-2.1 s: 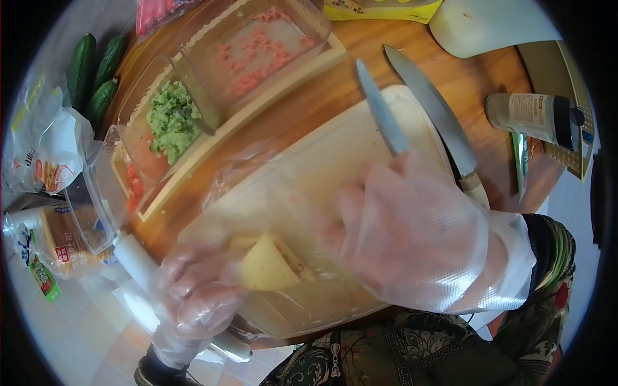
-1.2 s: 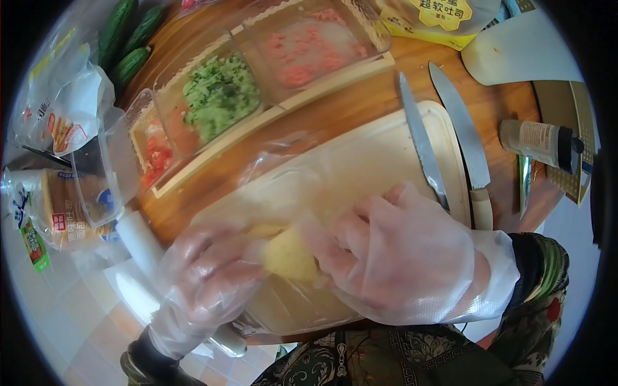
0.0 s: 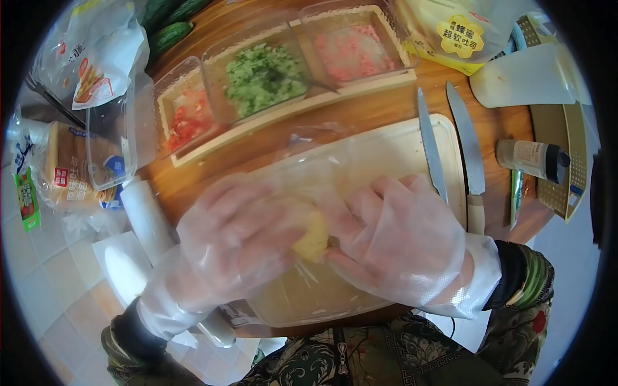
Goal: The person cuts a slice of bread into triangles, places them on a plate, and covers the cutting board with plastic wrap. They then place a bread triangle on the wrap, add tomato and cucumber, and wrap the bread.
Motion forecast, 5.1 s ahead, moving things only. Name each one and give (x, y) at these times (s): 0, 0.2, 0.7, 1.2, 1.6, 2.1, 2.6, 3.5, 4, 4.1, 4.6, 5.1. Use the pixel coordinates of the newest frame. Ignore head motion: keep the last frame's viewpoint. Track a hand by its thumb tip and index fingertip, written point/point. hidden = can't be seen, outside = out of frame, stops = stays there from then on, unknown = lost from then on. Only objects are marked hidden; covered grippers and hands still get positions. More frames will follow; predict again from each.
triangular bread sandwich: (309, 233) (317, 234) (319, 236) (301, 271) (272, 285) (297, 267) (298, 278) (299, 286) (284, 307) stops
sheet of clear plastic wrap: (304, 259) (304, 259) (304, 259) (304, 259) (304, 259) (304, 259) (320, 237) (321, 243) (316, 238) (315, 239) (316, 239) (315, 245)
left hand: (277, 252)/(291, 232) (280, 247)/(285, 233) (274, 243)/(285, 232) (274, 233)/(281, 221) (268, 236)/(286, 225) (281, 227)/(281, 215) (281, 236)/(283, 228) (275, 244)/(288, 233) (240, 203)/(229, 193) (248, 210)/(240, 192) (248, 189)/(249, 180) (251, 203)/(247, 206)
right hand: (349, 251)/(337, 200) (354, 248)/(348, 202) (381, 232)/(371, 218) (339, 265)/(342, 253) (318, 265)/(310, 245) (332, 257)/(333, 237) (368, 165)/(357, 145) (338, 157)/(346, 149) (331, 165)/(344, 161) (329, 167)/(344, 165) (331, 170)/(340, 160) (323, 193)/(329, 176)

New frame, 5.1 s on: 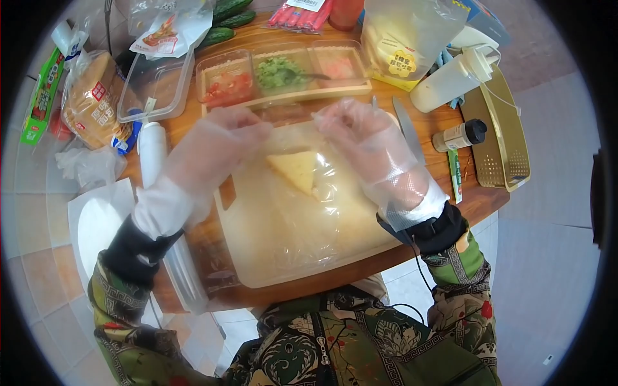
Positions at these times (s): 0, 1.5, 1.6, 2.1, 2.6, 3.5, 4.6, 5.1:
left hand: (271, 132)/(265, 138) (309, 162)/(302, 150) (313, 162)/(305, 148) (305, 154)/(296, 147) (290, 132)/(283, 132) (315, 154)/(300, 148) (326, 76)/(306, 75) (335, 42)/(323, 37)
right hand: (320, 124)/(320, 124) (325, 122)/(326, 123) (325, 123)/(326, 125) (324, 123)/(323, 125) (327, 116)/(327, 126) (329, 118)/(327, 128) (334, 125)/(332, 129) (340, 132)/(335, 133)

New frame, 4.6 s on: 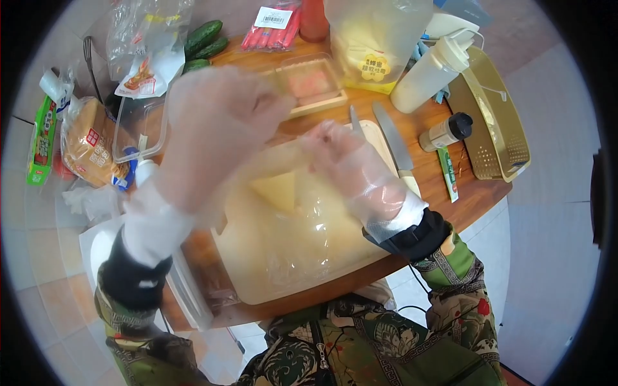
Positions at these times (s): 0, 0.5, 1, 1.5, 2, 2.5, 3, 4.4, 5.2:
sheet of clear plastic wrap: (295, 217) (300, 215) (282, 220) (279, 220) (286, 215) (283, 214) stops
small metal spoon: (278, 97) (278, 97) (278, 97) (278, 97) (278, 97) (278, 97) (268, 100) (276, 149) (277, 144)
left hand: (281, 104)/(263, 106) (302, 58)/(289, 55) (238, 133)/(230, 128) (240, 166)/(243, 157) (236, 148)/(218, 163) (243, 149)/(235, 158) (244, 149)/(238, 155) stops
right hand: (307, 145)/(307, 148) (312, 151)/(310, 152) (308, 149)/(308, 151) (311, 139)/(313, 142) (335, 119)/(336, 106) (287, 96)/(287, 94) (299, 97)/(296, 93) (317, 132)/(315, 133) (319, 137)/(314, 136)

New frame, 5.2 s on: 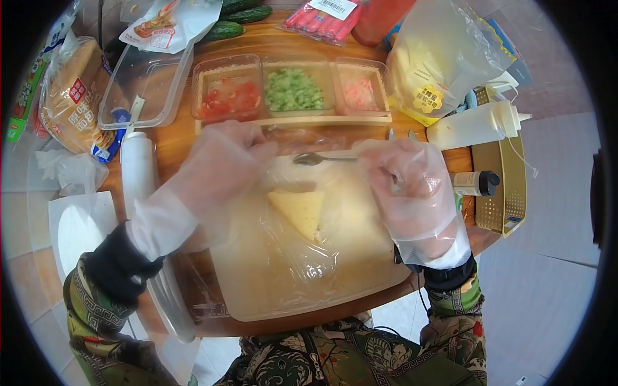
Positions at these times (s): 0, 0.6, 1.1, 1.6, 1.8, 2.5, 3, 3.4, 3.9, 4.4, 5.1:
small metal spoon: (320, 159) (318, 161) (321, 161) (322, 155) (324, 165) (322, 168) (321, 166) (323, 167) (318, 162) (307, 157) (304, 157)
right hand: (373, 166)/(371, 166) (369, 160)/(367, 160) (370, 155)/(372, 160) (377, 159)/(371, 155) (378, 164)/(372, 164) (365, 160)/(365, 167) (364, 153)/(356, 155) (368, 155)/(356, 155) (364, 154)/(353, 150) (356, 154)/(344, 149) (348, 157)/(339, 148)

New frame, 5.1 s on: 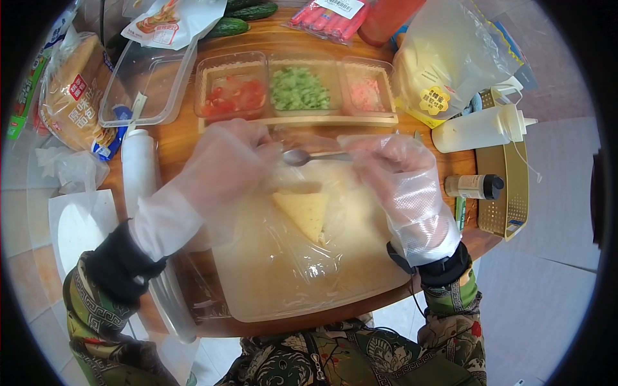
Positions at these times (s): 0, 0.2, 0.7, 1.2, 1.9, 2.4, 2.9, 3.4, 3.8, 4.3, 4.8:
small metal spoon: (310, 157) (309, 156) (312, 152) (334, 89) (326, 100) stops
left hand: (273, 147)/(264, 151) (274, 149)/(264, 155) (276, 149)/(264, 155) (275, 147)/(265, 152) (283, 149)/(274, 159) (282, 152)/(274, 160) (276, 162)/(273, 164) (275, 168)/(276, 166) (285, 173)/(286, 165) (294, 169)/(283, 163) (294, 163)/(297, 134)
right hand: (355, 159)/(345, 149) (355, 159)/(344, 149) (367, 151)/(355, 145) (383, 110)/(381, 102) (357, 154)/(363, 154) (357, 151)/(357, 153) (356, 173)/(353, 173) (342, 185)/(343, 180) (345, 187)/(343, 181) (334, 188)/(341, 162) (341, 195)/(340, 186)

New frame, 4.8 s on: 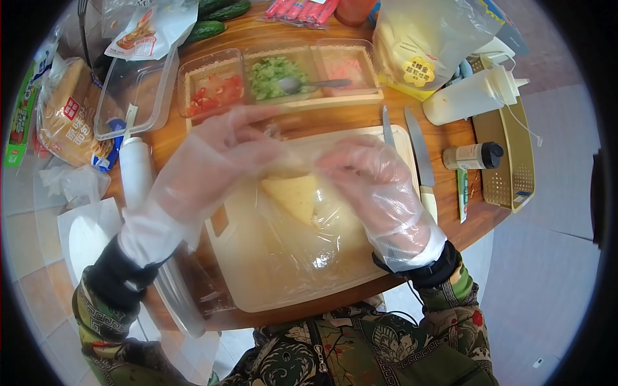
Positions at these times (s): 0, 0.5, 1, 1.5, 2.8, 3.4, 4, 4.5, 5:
triangular bread sandwich: (294, 196) (294, 196) (294, 196) (294, 196) (300, 204) (298, 193) (306, 199) stops
sheet of clear plastic wrap: (295, 224) (293, 225) (294, 227) (295, 231) (296, 243) (279, 240) (304, 243) stops
left hand: (274, 148)/(277, 121) (277, 150)/(280, 147) (281, 167)/(283, 167) (284, 186)/(284, 184) (282, 206)/(297, 158) (278, 208)/(299, 194) (283, 209)/(287, 202) stops
right hand: (325, 174)/(323, 166) (323, 174)/(316, 168) (321, 182)/(314, 168) (321, 185)/(313, 167) (321, 196)/(314, 182) (315, 251)/(292, 215) (356, 218)/(357, 188) (339, 207)/(344, 199) (327, 206)/(329, 210)

